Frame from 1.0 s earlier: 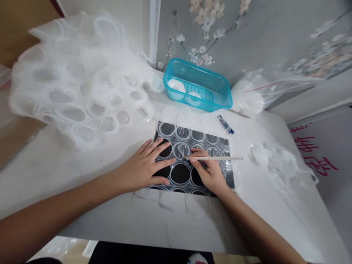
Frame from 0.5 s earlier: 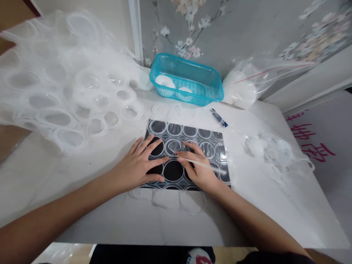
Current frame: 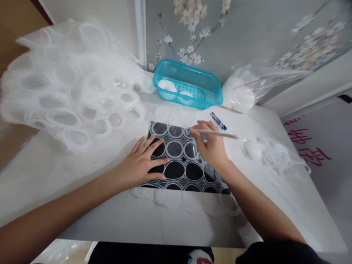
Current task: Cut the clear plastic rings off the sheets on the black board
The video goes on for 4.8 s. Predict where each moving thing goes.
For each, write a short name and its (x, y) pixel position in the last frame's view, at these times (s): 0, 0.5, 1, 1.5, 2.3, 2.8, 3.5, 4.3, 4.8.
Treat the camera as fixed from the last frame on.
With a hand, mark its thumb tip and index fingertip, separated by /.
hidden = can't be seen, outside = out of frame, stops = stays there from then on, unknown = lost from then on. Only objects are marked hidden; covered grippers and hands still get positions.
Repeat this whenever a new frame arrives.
white craft knife: (213, 133) (201, 147) (198, 162) (221, 152) (197, 182) (242, 158) (221, 169) (237, 155) (233, 161)
left hand: (165, 177)/(169, 160) (170, 171)/(173, 159) (170, 175)/(173, 160) (173, 179)/(174, 158) (182, 191)/(192, 159) (195, 176)/(193, 156) (199, 186)/(207, 159) (200, 181)/(205, 159) (198, 182)/(205, 160)
right hand: (196, 128)/(191, 130) (182, 154)/(179, 156) (180, 162)/(173, 162) (201, 149)/(196, 150) (197, 159)/(190, 158) (222, 156)/(217, 156) (224, 148)/(216, 147) (218, 154)/(212, 155) (216, 159)/(211, 157)

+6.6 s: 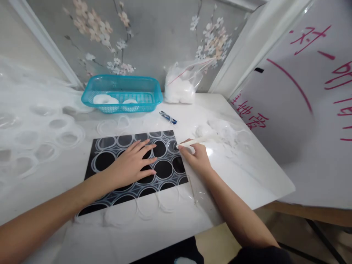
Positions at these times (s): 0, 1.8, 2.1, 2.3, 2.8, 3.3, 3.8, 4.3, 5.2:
white craft knife: (193, 142) (204, 153) (207, 193) (218, 214) (209, 223) (212, 217) (176, 211) (135, 203) outside
clear plastic sheet of rings: (137, 169) hidden (125, 176) (128, 170) (133, 172) (131, 172) (117, 204) (95, 173) (96, 59)
right hand: (180, 145)/(179, 150) (190, 142)/(195, 150) (190, 174)/(201, 182) (198, 192)/(207, 204) (198, 197)/(205, 213) (205, 200)/(211, 217) unknown

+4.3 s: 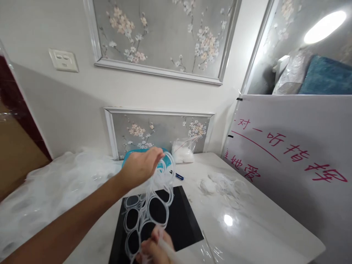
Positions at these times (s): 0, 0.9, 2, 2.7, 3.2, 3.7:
white craft knife: (167, 249) (198, 127) outside (163, 257) (165, 249) (168, 243)
clear plastic sheet of rings: (151, 205) (155, 150) (157, 226) stops
left hand: (162, 156)/(159, 157) (122, 126)/(119, 127) (137, 248)/(143, 222) (133, 254)/(137, 227) (128, 261)/(135, 226) unknown
right hand: (144, 243)/(149, 242) (188, 120)/(197, 127) (153, 251)/(153, 235) (160, 244)/(157, 241) (160, 242)/(159, 240) (160, 248)/(158, 242)

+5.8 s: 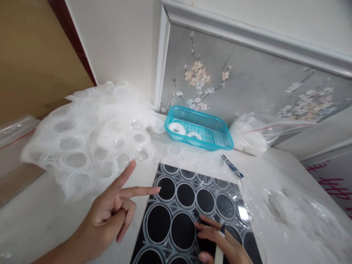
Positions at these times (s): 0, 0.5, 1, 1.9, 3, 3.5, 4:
white craft knife: (219, 249) (246, 240) (199, 194) (199, 232) (273, 261) outside (260, 236)
left hand: (131, 204)/(142, 170) (136, 220)/(168, 205) (147, 224)/(169, 205) (151, 225)/(169, 206) (139, 244)/(142, 255) (149, 234)/(159, 227) (182, 177)/(180, 168)
right hand: (202, 254)/(199, 237) (211, 203)/(202, 202) (176, 195)/(173, 192) (174, 212)/(164, 207) (234, 253)/(224, 248) outside (228, 242)/(222, 234)

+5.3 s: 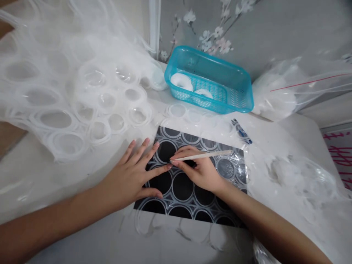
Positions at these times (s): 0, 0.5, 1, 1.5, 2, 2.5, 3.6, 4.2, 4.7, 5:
white craft knife: (201, 155) (241, 117) (242, 174) (236, 189) hidden hidden hidden hidden hidden hidden
thin clear plastic ring: hidden hidden (192, 156) (208, 211) hidden hidden hidden hidden hidden hidden
left hand: (162, 197)/(172, 166) (161, 207)/(173, 167) (159, 204)/(170, 169) (188, 197)/(196, 178) unknown
right hand: (174, 162)/(170, 160) (199, 114)/(189, 114) (205, 165)/(200, 164) (227, 189)/(219, 192) unknown

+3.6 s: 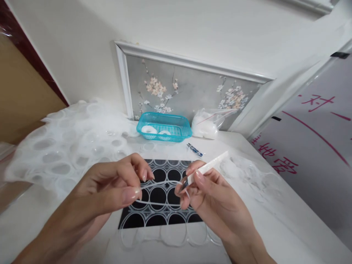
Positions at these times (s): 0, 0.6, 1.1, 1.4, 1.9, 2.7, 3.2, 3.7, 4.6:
white craft knife: (205, 169) (205, 172) (197, 174) (194, 175) (193, 176) (198, 175) (198, 175) (186, 172) (179, 169)
thin clear plastic ring: (161, 194) (160, 199) (160, 204) (159, 204) (159, 204) (158, 204) (159, 203) hidden hidden
left hand: (139, 191)/(131, 205) (139, 195)/(131, 211) (138, 195)/(132, 210) (139, 193)/(132, 209) (136, 194)/(131, 212) (136, 193)/(128, 209) (137, 192)/(130, 205) (156, 215)/(164, 190) (154, 215)/(161, 187)
right hand: (195, 171)/(191, 176) (196, 174)/(190, 178) (193, 174)/(186, 178) (190, 176)/(185, 180) (190, 176)/(184, 180) (189, 178)/(187, 180) (191, 175)/(186, 179) unknown

